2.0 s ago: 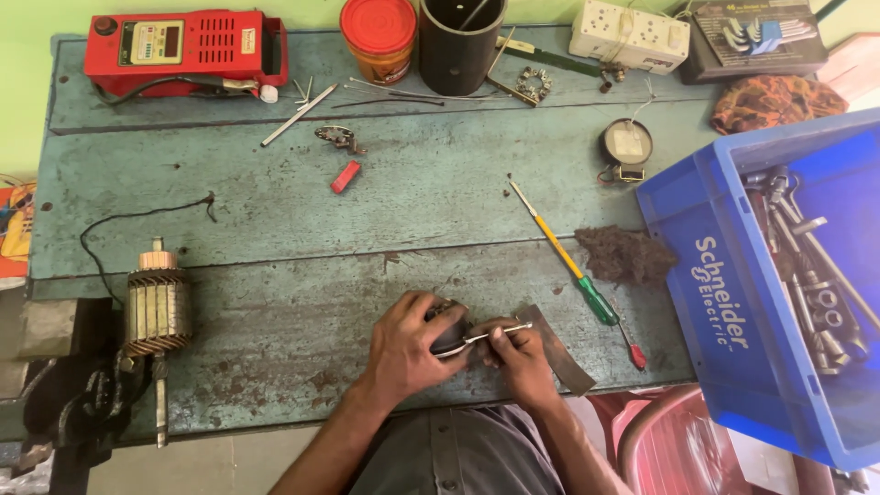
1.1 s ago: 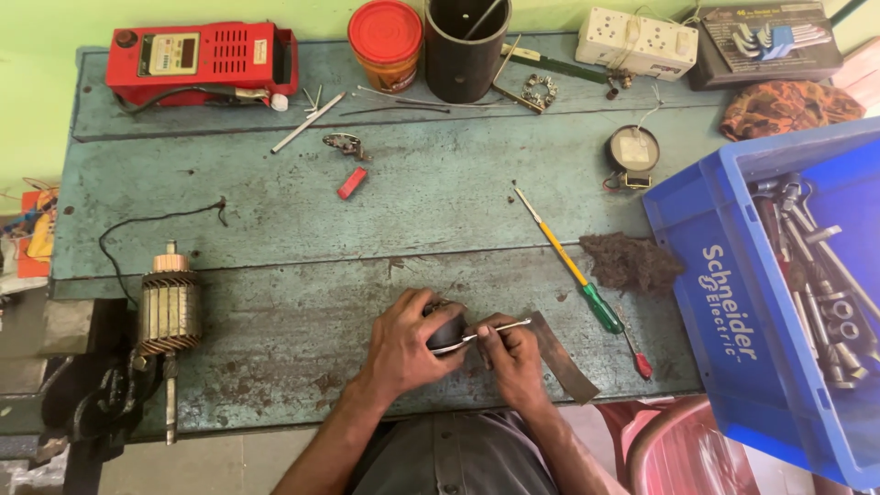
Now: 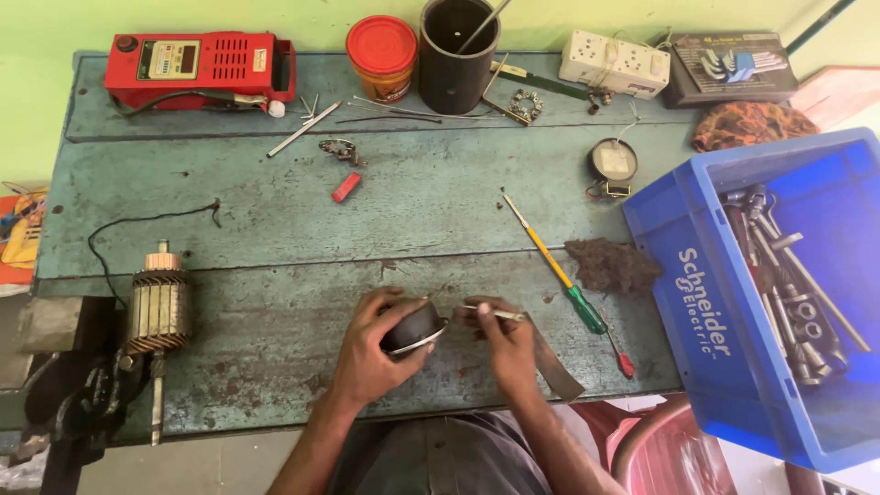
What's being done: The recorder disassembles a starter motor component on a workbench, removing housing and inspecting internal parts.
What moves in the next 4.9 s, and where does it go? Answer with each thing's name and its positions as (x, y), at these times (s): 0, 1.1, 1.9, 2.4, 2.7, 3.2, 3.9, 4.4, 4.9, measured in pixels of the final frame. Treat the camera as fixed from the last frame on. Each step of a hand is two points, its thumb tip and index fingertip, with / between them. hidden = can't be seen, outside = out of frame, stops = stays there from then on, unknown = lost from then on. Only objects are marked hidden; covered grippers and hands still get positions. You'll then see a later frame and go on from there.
round black housing with silver rim: (411, 329) (397, 354) (404, 356) (402, 352) (403, 347) (403, 343) stops
small silver open-end wrench: (494, 312) (461, 350) (457, 353) (453, 352) (451, 349) (441, 348) (459, 329) (452, 333) (453, 333)
left hand: (427, 346)/(422, 300) (412, 363)/(394, 325) (422, 367)/(406, 326) (421, 363)/(403, 320) (421, 358)/(404, 320) (421, 354)/(406, 315) (421, 351)/(408, 313) stops
right hand: (486, 304)/(471, 300) (456, 348)/(448, 354) (445, 351)/(442, 358) (450, 348)/(434, 352) (442, 349)/(433, 356) (429, 344)/(431, 340) (456, 321)/(440, 335) (450, 326)/(443, 346) (441, 332)/(442, 348)

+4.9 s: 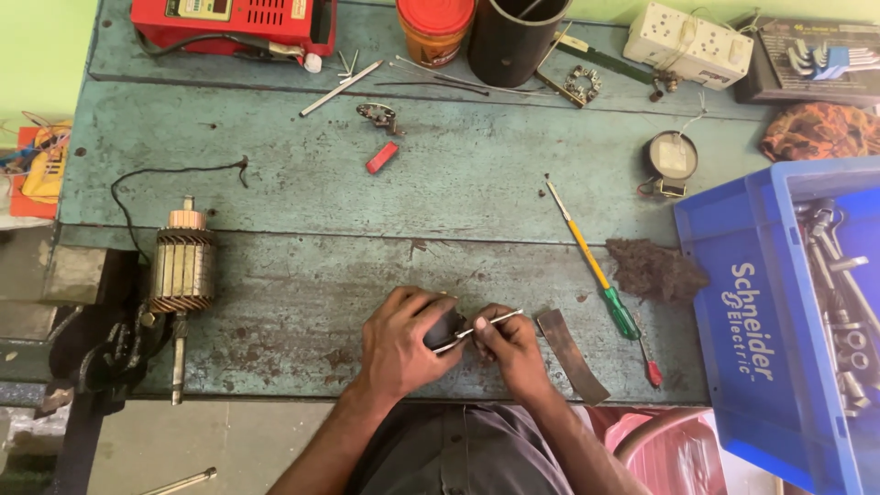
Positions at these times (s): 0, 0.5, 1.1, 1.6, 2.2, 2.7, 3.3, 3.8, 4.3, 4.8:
round black housing with silver rim: (440, 327) (443, 320) (437, 323) (415, 326) (405, 346) (408, 347) (402, 343) (406, 346) (414, 335) (416, 333)
small silver open-end wrench: (490, 323) (492, 316) (485, 323) (473, 308) (461, 330) (460, 338) (459, 336) (461, 336) (468, 327) (587, 293)
left hand: (457, 336)/(451, 298) (459, 331)/(452, 294) (452, 335)/(450, 296) (432, 343)/(414, 294) (422, 355)/(404, 311) (423, 359)/(406, 314) (420, 353)/(406, 316) (422, 348)/(406, 313) (430, 344)/(421, 308) (444, 362)/(426, 304)
right hand: (477, 321)/(476, 337) (475, 320)/(474, 331) (468, 324)/(468, 329) (477, 310)/(461, 302) (467, 319)/(451, 334) (464, 329)/(449, 343) (462, 325)/(445, 342) (459, 324)/(447, 342) (467, 320)/(456, 334) (580, 296)/(586, 283)

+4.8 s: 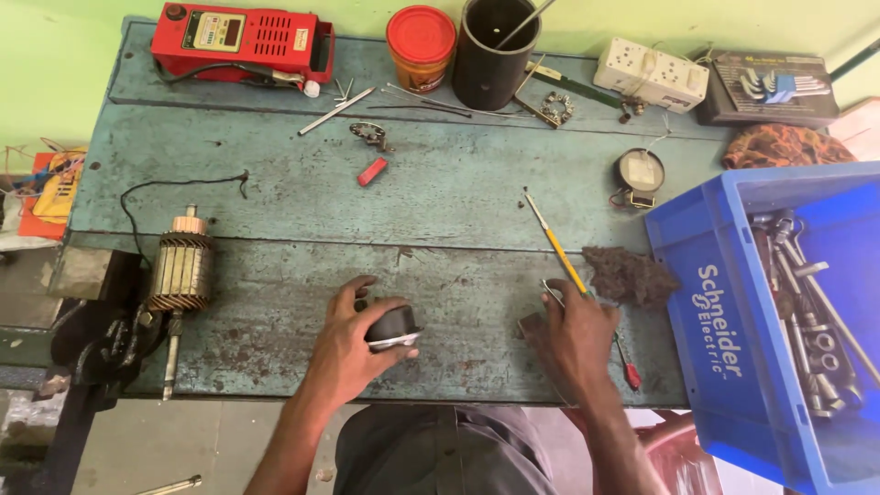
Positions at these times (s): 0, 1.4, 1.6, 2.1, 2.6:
round black housing with silver rim: (390, 327) (381, 343) (372, 339) (381, 343) (398, 342)
left hand: (416, 355)/(401, 301) (402, 377)/(340, 295) (387, 380)/(337, 293) (381, 381)/(348, 296) (407, 380)/(363, 297)
right hand: (547, 297)/(554, 286) (434, 345)/(432, 333) (416, 342)/(417, 328) (432, 344)/(429, 330) (451, 335)/(443, 327)

